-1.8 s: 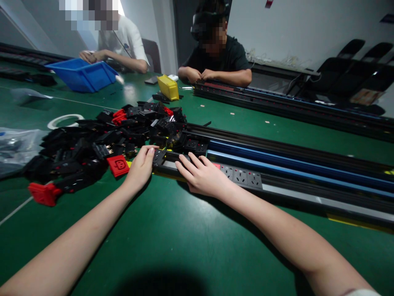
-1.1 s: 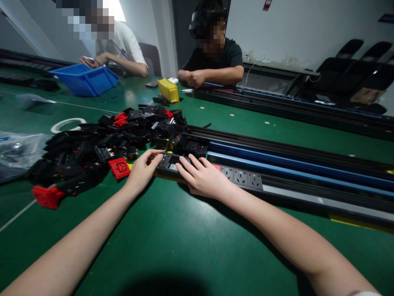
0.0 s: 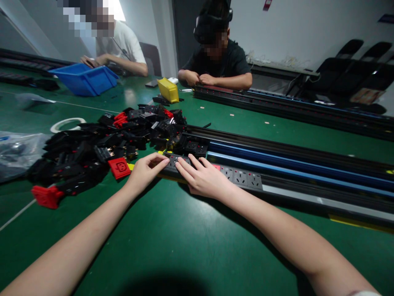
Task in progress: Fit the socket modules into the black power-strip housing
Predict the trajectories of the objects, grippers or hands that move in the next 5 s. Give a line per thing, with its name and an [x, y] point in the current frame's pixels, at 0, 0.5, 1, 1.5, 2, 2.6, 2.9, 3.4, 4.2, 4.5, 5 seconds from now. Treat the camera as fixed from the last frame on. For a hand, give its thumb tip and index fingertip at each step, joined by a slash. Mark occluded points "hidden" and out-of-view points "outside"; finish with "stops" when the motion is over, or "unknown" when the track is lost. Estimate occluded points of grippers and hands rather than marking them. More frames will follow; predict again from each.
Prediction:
red socket module: [119, 169] [119, 169] [119, 169] [119, 169] [119, 169] [119, 169] [119, 169] [119, 167] [123, 165] [141, 157] [143, 156]
left hand: [170, 161]/[168, 162] [168, 161]/[171, 158] [171, 163]/[172, 160] [171, 163]/[171, 163] [168, 161]/[171, 157] [167, 160]/[169, 156] [165, 161]/[165, 154] [166, 163]/[159, 158] [165, 166]/[158, 164] [164, 164]/[162, 164] [164, 164]/[163, 166]

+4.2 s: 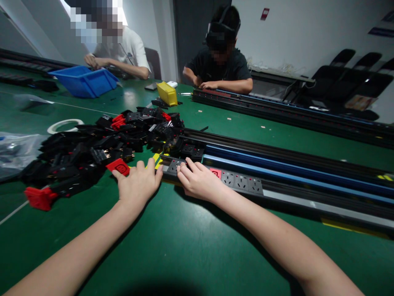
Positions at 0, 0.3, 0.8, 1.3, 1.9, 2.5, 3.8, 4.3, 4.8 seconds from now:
red socket module: [118, 168] [137, 160] [139, 158] [137, 158] [142, 160] [145, 163] [151, 159] [153, 161] [154, 161]
left hand: [161, 168]/[154, 167] [160, 167]/[158, 167] [160, 166]/[159, 168] [160, 166]/[160, 165] [149, 160]/[148, 153] [152, 163]/[151, 157] [151, 157]/[150, 155] stops

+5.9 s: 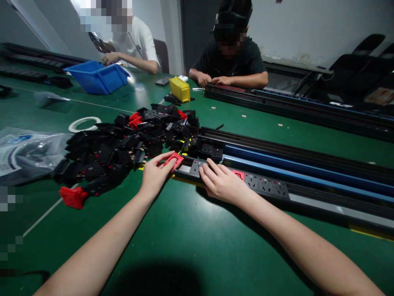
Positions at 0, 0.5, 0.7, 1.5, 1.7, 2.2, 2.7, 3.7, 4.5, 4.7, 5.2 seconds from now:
red socket module: [174, 161] [173, 161] [176, 161] [185, 165] [186, 165] [187, 165] [191, 166] [195, 167] [207, 170] [213, 170] [218, 171]
red socket module: [238, 176] [238, 176] [238, 176] [238, 176] [238, 176] [238, 176] [243, 179] [248, 181] [262, 185] [269, 187] [273, 187]
dark grey socket module: [251, 181] [251, 181] [251, 181] [251, 181] [251, 181] [251, 181] [257, 183] [262, 185] [276, 189] [283, 191] [288, 192]
dark grey socket module: [265, 185] [265, 185] [265, 185] [265, 185] [265, 185] [265, 185] [271, 187] [276, 189] [290, 192] [297, 194] [303, 195]
dark grey socket module: [280, 190] [280, 190] [280, 190] [280, 190] [280, 190] [280, 190] [285, 191] [291, 192] [304, 196] [312, 198] [318, 199]
dark grey socket module: hidden hidden hidden hidden hidden hidden hidden hidden [249, 180] [256, 183] [260, 182]
left hand: [178, 158]/[175, 152] [176, 158]/[172, 151] [178, 157]/[176, 153] [184, 167]/[186, 162] [186, 169]/[188, 166] [187, 167]/[186, 166] [186, 166]/[181, 164] [183, 163]/[180, 161] stops
right hand: [207, 184]/[200, 170] [207, 183]/[199, 170] [207, 184]/[200, 170] [207, 183]/[199, 171] [207, 184]/[199, 171] [207, 184]/[199, 171] [207, 184]/[197, 169] [206, 185]/[195, 170] [204, 188]/[202, 176] [203, 187]/[209, 177] [207, 169]/[218, 152]

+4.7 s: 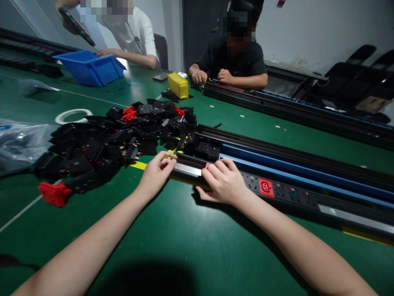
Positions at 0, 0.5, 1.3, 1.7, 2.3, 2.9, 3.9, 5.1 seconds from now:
dark grey socket module: [213, 151] [213, 151] [215, 151] [216, 150] [211, 146] [186, 162] [169, 159] [169, 159]
left hand: [177, 161]/[175, 159] [176, 161]/[176, 160] [177, 161]/[176, 160] [176, 162]/[176, 160] [177, 160]/[176, 158] [187, 171]/[182, 164] [169, 152]/[172, 146] [166, 150]/[170, 148]
right hand: [198, 186]/[204, 176] [203, 168]/[215, 151] [201, 171]/[208, 153] [204, 171]/[210, 151] [208, 174]/[212, 141] [206, 201]/[191, 167] [203, 183]/[199, 157] [203, 183]/[199, 157]

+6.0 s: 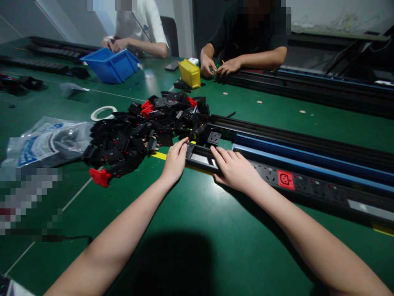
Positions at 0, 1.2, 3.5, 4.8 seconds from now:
dark grey socket module: hidden [228, 167] [266, 174] [266, 174]
dark grey socket module: [189, 150] [203, 156] hidden [220, 156]
left hand: [185, 143]/[189, 139] [199, 153]/[198, 155] [112, 123]/[110, 122] [159, 147]/[159, 142]
right hand: [215, 172]/[211, 147] [212, 175]/[210, 146] [215, 170]/[203, 157] [216, 170]/[210, 163]

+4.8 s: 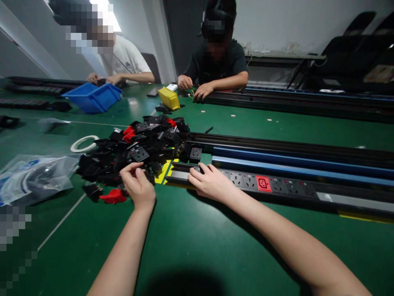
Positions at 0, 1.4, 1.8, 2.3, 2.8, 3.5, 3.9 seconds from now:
dark grey socket module: [148, 175] [156, 172] [159, 170] [161, 173] [160, 172] [163, 174] [163, 174]
left hand: [139, 170]/[139, 166] [154, 172]/[155, 161] [159, 171]/[158, 158] [163, 169]/[160, 162] [163, 168]/[162, 163] [159, 170]/[159, 167] [161, 169]/[161, 168]
right hand: [197, 184]/[191, 178] [196, 185]/[199, 180] [196, 185]/[199, 180] [196, 185]/[199, 180] [196, 186]/[199, 181] [195, 189]/[199, 185] [195, 188]/[199, 185]

